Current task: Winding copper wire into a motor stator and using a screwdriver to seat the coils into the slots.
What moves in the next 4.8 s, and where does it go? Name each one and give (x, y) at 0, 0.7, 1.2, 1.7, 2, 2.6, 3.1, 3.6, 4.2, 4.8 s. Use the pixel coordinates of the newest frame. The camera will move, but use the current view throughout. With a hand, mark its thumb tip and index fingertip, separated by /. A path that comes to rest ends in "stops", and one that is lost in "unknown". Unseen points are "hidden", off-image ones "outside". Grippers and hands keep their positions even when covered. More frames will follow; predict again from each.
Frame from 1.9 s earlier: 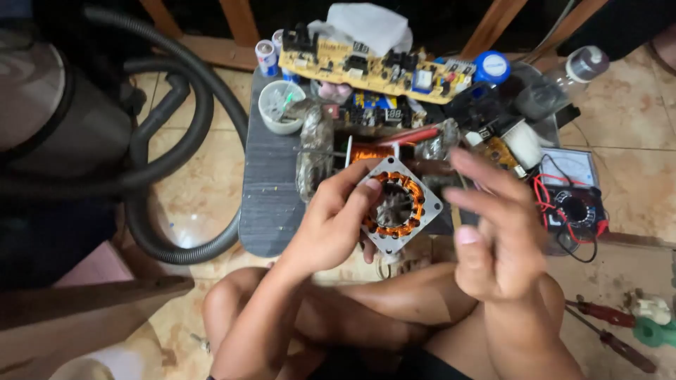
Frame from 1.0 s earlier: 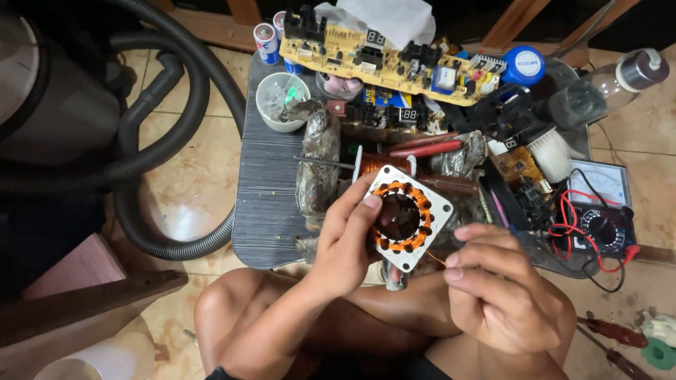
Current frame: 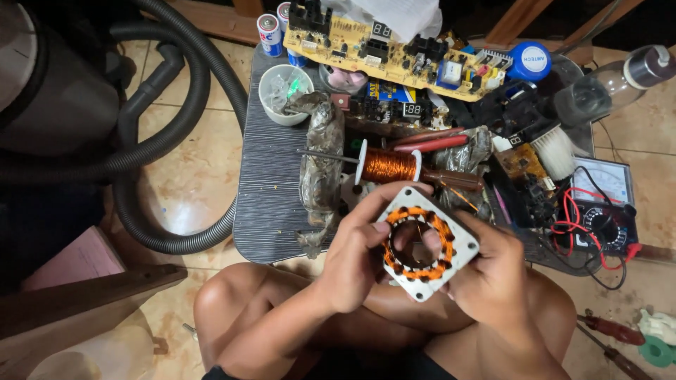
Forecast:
square metal motor stator with copper coils: (419, 244) (426, 247) (423, 249) (420, 253) (420, 248) (422, 259) (420, 254) (420, 254) (424, 263) (416, 262)
strand of copper wire: (461, 196) (444, 187) (443, 193) (432, 190) (432, 189) (444, 209) hidden hidden hidden hidden
left hand: (381, 232)/(423, 189) (380, 239)/(422, 199) (382, 232)/(419, 204) (401, 229)/(420, 215) (400, 228)/(419, 207) (392, 239)/(422, 206) (387, 230)/(408, 233) (389, 229)/(407, 232) (392, 242)/(408, 229) (385, 238)/(411, 225)
right hand: (427, 236)/(432, 249) (432, 236)/(434, 225) (426, 237)/(440, 236) (423, 240)/(438, 247) (421, 231)/(432, 227) (421, 240)/(431, 245) (428, 251)/(438, 238) (431, 256)/(434, 228) (420, 245)/(430, 247) (412, 244)/(423, 249)

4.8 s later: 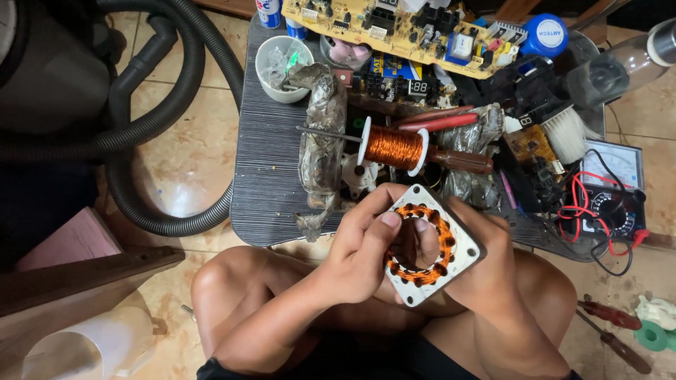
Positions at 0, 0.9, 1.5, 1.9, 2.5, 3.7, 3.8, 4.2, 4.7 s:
square metal motor stator with copper coils: (423, 245) (419, 225) (419, 231) (417, 225) (391, 211) (420, 232) (422, 223) (429, 190) (408, 175)
strand of copper wire: hidden (500, 181) (471, 191) (445, 159) hidden hidden hidden hidden (455, 192)
left hand: (390, 220)/(418, 206) (391, 205)/(404, 196) (395, 202)/(416, 208) (393, 199)/(422, 240) (390, 206)/(418, 225) (393, 213)/(431, 208) (382, 196)/(423, 213) (414, 227)/(415, 183) (387, 204)/(393, 163)
right hand: (419, 226)/(430, 231) (518, 216)/(522, 205) (506, 222)/(535, 208) (452, 234)/(492, 212) (432, 224)/(432, 216) (441, 237)/(477, 255) (438, 235)/(481, 251) (443, 221)/(483, 241) (429, 221)/(468, 256)

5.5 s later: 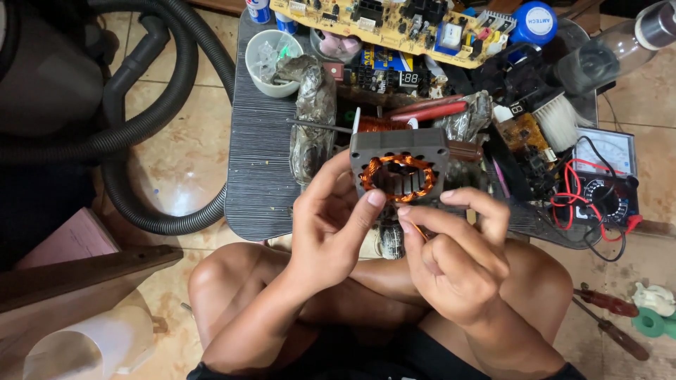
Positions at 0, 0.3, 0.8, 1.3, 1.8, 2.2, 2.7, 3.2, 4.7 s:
square metal motor stator with copper coils: (399, 169) (399, 185) (424, 189) (413, 185) (427, 225) (426, 226) (420, 226) (419, 226) (413, 223)
strand of copper wire: (418, 229) (434, 223) (420, 203) (415, 222) (410, 238) (392, 163) (393, 165) (422, 162) (430, 167)
left hand: (379, 198)/(372, 153) (389, 216)/(381, 147) (399, 222)/(366, 168) (383, 215)/(363, 165) (391, 237)/(395, 183) (388, 242)/(395, 181) (380, 237)/(391, 184) (376, 238)/(385, 183) (374, 238)/(379, 182)
right hand: (409, 223)/(431, 271) (415, 222)/(450, 263) (421, 206)/(456, 227) (463, 253)/(508, 223) (440, 272)/(423, 235) (453, 259)/(422, 214) (429, 240)/(418, 222) (456, 212)/(410, 200) (401, 256)/(416, 228)

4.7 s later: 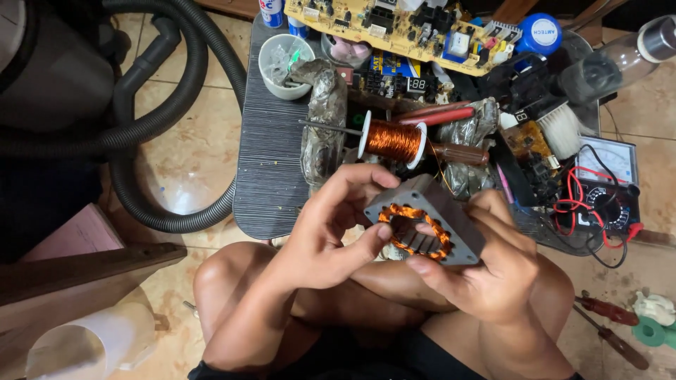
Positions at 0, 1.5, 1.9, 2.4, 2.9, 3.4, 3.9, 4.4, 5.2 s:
square metal motor stator with copper coils: (423, 223) (410, 183) (397, 176) (402, 174) (405, 180) (417, 193) (412, 200) (399, 196) (415, 204)
screwdriver with mottled white handle: hidden (411, 247) (499, 287) (466, 304) (469, 298) (466, 298) (464, 302) (454, 309) (454, 310)
left hand: (384, 236)/(390, 182) (387, 210)/(378, 181) (382, 205)/(371, 171) (389, 207)/(373, 172) (396, 212)/(381, 176) (404, 218)/(387, 193) (400, 226)/(404, 190) (386, 219)/(392, 181) (392, 218)/(395, 193)
right hand: (409, 255)/(424, 228) (409, 260)/(428, 215) (495, 307)/(512, 274) (455, 314)/(476, 286) (476, 314)/(482, 285) (466, 314)/(478, 285) (460, 310)/(472, 283) (454, 317)/(467, 293) (452, 317)/(455, 286)

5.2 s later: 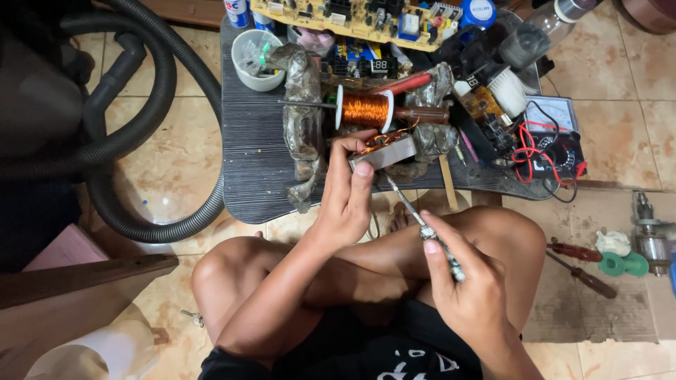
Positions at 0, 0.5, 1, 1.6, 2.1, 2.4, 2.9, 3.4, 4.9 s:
square metal motor stator with copper coils: (382, 152) (388, 150) (387, 160) (370, 143) (375, 146) (354, 134) (358, 135) (366, 144) (393, 156)
screwdriver with mottled white handle: (426, 229) (420, 221) (426, 233) (411, 227) (417, 222) (457, 228) (396, 177) (373, 181) hidden
left hand: (364, 163)/(366, 149) (377, 163)/(370, 148) (396, 167)/(374, 163) (367, 141)/(377, 151) (380, 153)/(368, 155) (341, 142)/(359, 127) (331, 130)/(365, 126) (357, 169)/(362, 129) (364, 152)/(375, 101)
right hand: (429, 245)/(427, 218) (417, 240)/(418, 210) (425, 255)/(424, 221) (411, 250)/(413, 219) (415, 245)/(415, 216) (453, 248)/(459, 221) (392, 178)/(394, 164) (453, 154)/(468, 107) (431, 194)/(433, 133)

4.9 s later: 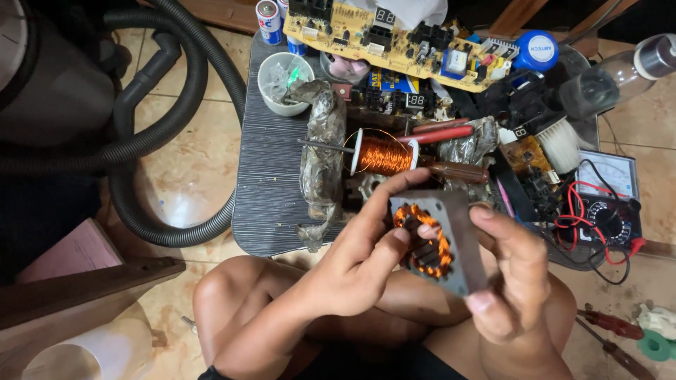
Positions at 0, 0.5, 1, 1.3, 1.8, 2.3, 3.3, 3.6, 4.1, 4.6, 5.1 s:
square metal motor stator with copper coils: (434, 241) (430, 259) (466, 241) (461, 242) (452, 243) (443, 256) (450, 272) (446, 272) (419, 265) (387, 249) (388, 250)
strand of copper wire: (375, 131) (375, 135) (379, 136) (375, 137) (376, 135) (378, 135) (384, 146) (381, 144) (430, 200) (437, 200) (439, 202)
left hand: (401, 237)/(423, 174) (391, 259)/(431, 185) (422, 245)/(431, 195) (418, 242)/(430, 207) (414, 237)/(428, 208) (408, 248)/(425, 217) (410, 260)/(436, 230) (410, 257)/(431, 229) (392, 245)/(423, 229) (392, 213)/(425, 218) (392, 272)/(429, 221)
right hand: (474, 290)/(486, 217) (449, 251)/(492, 217) (465, 240)/(528, 209) (464, 243)/(526, 231) (454, 248)/(512, 224) (445, 259)/(493, 228) (435, 260)/(465, 224) (439, 261)/(461, 216) (438, 255)/(451, 228) (428, 246)/(434, 228) (436, 239)/(454, 234)

